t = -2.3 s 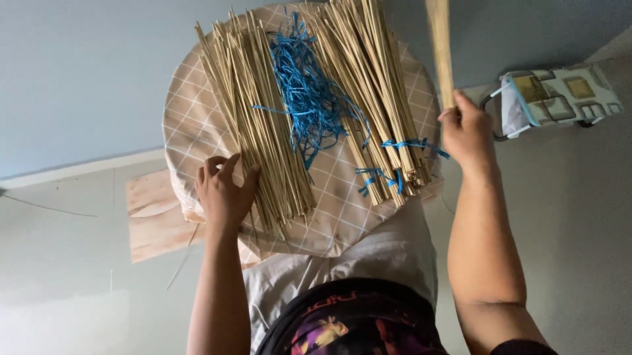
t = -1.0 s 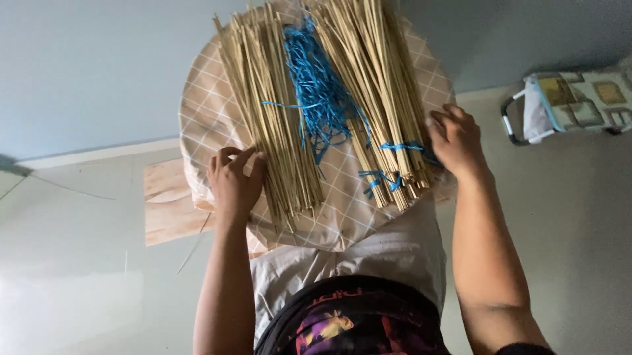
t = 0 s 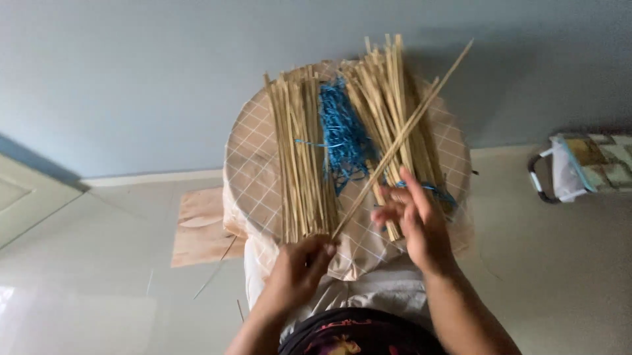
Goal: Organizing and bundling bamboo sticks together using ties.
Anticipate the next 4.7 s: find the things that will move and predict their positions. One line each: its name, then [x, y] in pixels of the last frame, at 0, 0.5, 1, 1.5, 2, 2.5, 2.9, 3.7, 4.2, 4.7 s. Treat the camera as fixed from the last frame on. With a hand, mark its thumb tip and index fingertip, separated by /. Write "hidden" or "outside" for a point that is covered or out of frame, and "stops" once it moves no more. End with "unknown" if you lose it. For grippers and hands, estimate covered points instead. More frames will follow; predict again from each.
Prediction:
bamboo stick: [400, 141] [452, 149] [384, 206] [350, 188] [379, 120] [399, 116] [394, 98] [477, 157] [402, 77] [373, 83]
bamboo stick: hidden [288, 171] [282, 190] [249, 180] [257, 144] [268, 97] [316, 95] [301, 97] [317, 106] [333, 106]
left hand: [334, 251]/[339, 253] [304, 249]/[313, 244] [297, 247]/[301, 224] [275, 244]/[285, 224] [110, 178]/[151, 179] [278, 123]/[307, 124] [324, 144]/[342, 143] [316, 159]/[324, 145] [323, 165]/[334, 153] [345, 179]/[352, 164]
right hand: [411, 211]/[402, 169] [452, 151]/[455, 117] [384, 235]/[371, 207] [366, 316]/[358, 320] [403, 219]/[386, 200] [387, 203]/[378, 179] [384, 215]/[374, 196] [606, 122]/[585, 122] [370, 147]/[369, 157] [348, 183]/[349, 198]

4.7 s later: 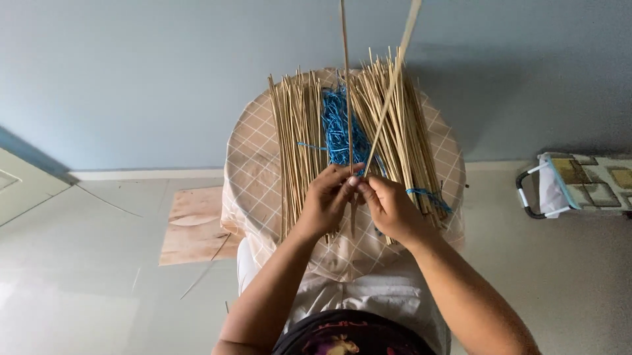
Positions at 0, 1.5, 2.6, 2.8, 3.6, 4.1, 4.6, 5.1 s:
bunch of bamboo sticks: hidden [407, 108] [396, 121] [391, 120] [351, 139] [393, 146] [410, 129] [436, 98]
thin bamboo stick: hidden hidden hidden hidden [283, 142] [270, 160] [280, 153] [335, 160]
left hand: [356, 180]/[363, 167] [369, 207]/[373, 213] [278, 186]/[275, 184] [272, 187]/[274, 178] [310, 185]/[312, 176] [285, 184]/[286, 175] [305, 192]/[306, 182] [329, 220]/[332, 215]
right hand: [358, 185]/[358, 200] [362, 196]/[341, 183] [376, 191]/[361, 195] [372, 194]/[359, 196] [338, 218]/[335, 228] [371, 198]/[365, 184] [371, 198]/[365, 218] [391, 173]/[370, 171]

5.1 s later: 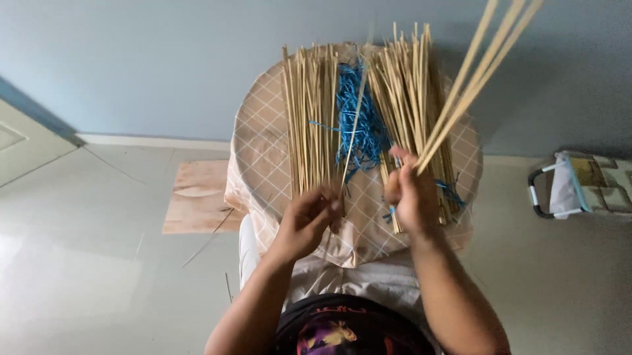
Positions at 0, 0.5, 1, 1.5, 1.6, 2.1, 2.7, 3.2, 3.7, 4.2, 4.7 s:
bunch of bamboo sticks: [469, 84] [511, 76] [372, 107] [453, 101] [478, 100] [456, 107] [571, 138] [493, 184] [415, 131] [475, 125] [501, 139]
thin bamboo stick: [352, 143] [246, 196] [292, 145] [298, 167] [313, 174] [354, 207] [210, 161] [277, 161] [340, 161] [399, 160] hidden
left hand: [339, 205]/[343, 200] [276, 203]/[288, 200] [299, 147]/[302, 149] [244, 128]/[197, 101] [245, 138]/[229, 123] [254, 194]/[257, 172] [212, 187]/[228, 191] [320, 224]/[316, 210] [291, 237]/[295, 247] [355, 242]/[357, 243] [300, 192]/[295, 190]
right hand: [410, 162]/[387, 157] [445, 153]/[416, 143] [364, 234]/[354, 249] [407, 235]/[391, 225] [427, 228]/[413, 220] [483, 225]/[474, 221] [521, 176]/[493, 173] [413, 192]/[394, 186] [374, 197]/[366, 214] [378, 202]/[359, 198] [403, 178]/[396, 206]

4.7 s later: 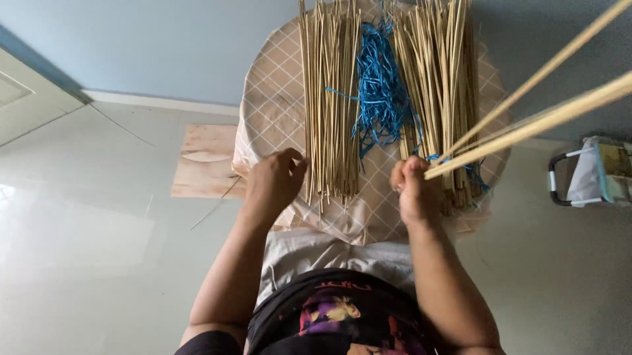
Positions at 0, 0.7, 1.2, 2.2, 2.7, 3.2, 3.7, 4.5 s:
bunch of bamboo sticks: [533, 118] [438, 91] [451, 87] [466, 71] [472, 92] [485, 94] [531, 95] [427, 70]
bamboo stick: hidden hidden [277, 114] [284, 100] [287, 116] [409, 137] hidden hidden
left hand: [305, 166]/[299, 163] [302, 166]/[291, 143] [275, 158]/[275, 146] [285, 158]/[293, 152] [302, 165]/[305, 157] [346, 199]/[348, 186] [308, 151]/[306, 150] [294, 148]/[292, 145]
right hand: [418, 156]/[406, 186] [388, 165]/[385, 197] [388, 169]/[386, 199] [384, 170]/[379, 194] [394, 166]/[384, 191] [384, 184]/[366, 174] [430, 146]/[399, 157] [378, 162]/[368, 183]

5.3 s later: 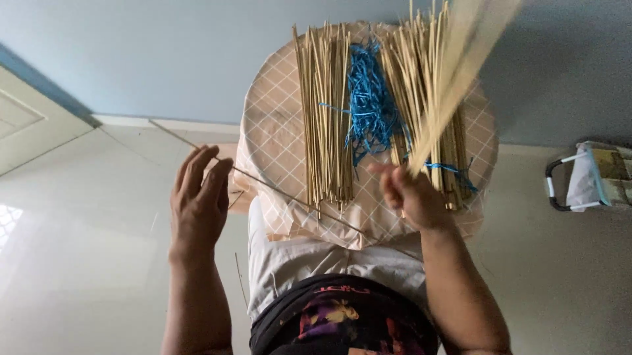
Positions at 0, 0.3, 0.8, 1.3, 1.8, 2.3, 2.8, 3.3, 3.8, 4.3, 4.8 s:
bunch of bamboo sticks: [452, 84] [358, 112] [398, 116] [475, 73] [400, 83] [422, 87] [378, 118] [435, 113] [380, 90] [400, 77] [423, 82]
bamboo stick: [276, 189] [284, 178] [268, 146] hidden hidden hidden hidden hidden hidden hidden hidden
bamboo stick: hidden hidden hidden hidden [289, 126] [292, 104] [331, 145] hidden hidden hidden hidden
bamboo stick: hidden hidden hidden hidden hidden hidden hidden hidden [299, 130] [297, 99] [295, 109]
left hand: [223, 166]/[230, 163] [233, 146]/[241, 142] [237, 116]/[240, 114] [311, 164]/[298, 166] [286, 155]/[284, 151] [286, 166]/[292, 163] [332, 158]/[332, 152] [304, 157]/[298, 152] [296, 168]/[293, 170] [292, 166]/[302, 165] [316, 175]/[321, 174]
right hand: [397, 166]/[370, 169] [366, 236]/[336, 247] [372, 268]/[353, 273] [380, 167]/[372, 192] [370, 177]/[364, 186] [383, 172]/[370, 185] [363, 200]/[345, 199] [389, 184]/[373, 184] [364, 189]/[362, 206] [374, 185]/[369, 207] [376, 187]/[368, 203]

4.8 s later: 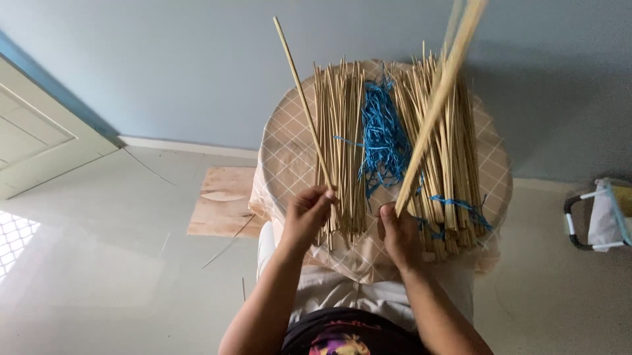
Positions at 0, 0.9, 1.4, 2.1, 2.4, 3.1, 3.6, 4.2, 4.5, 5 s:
bunch of bamboo sticks: [439, 104] [440, 105] [451, 119] [531, 114] [580, 134] [536, 166] [500, 109] [429, 111] [433, 100] [454, 101]
bamboo stick: hidden [319, 156] [300, 131] [402, 119] [245, 225] [314, 219] hidden hidden hidden hidden
bamboo stick: hidden hidden hidden hidden hidden hidden hidden [310, 139] [312, 133] [227, 193]
left hand: [330, 193]/[335, 192] [319, 189]/[317, 186] [294, 184]/[294, 178] [265, 203]/[275, 190] [212, 206]/[218, 205] [252, 159]/[254, 159] [317, 152]/[309, 152] [312, 151]/[307, 146] [309, 157]/[304, 153] [246, 192]/[236, 178]
right hand: [390, 207]/[382, 222] [384, 197]/[384, 221] [391, 195]/[385, 217] [424, 190]/[403, 195] [496, 184]/[458, 178] [442, 333]/[413, 327] [410, 184]/[403, 207] [390, 195]/[384, 209] [391, 197]/[384, 212] [400, 190]/[387, 202]

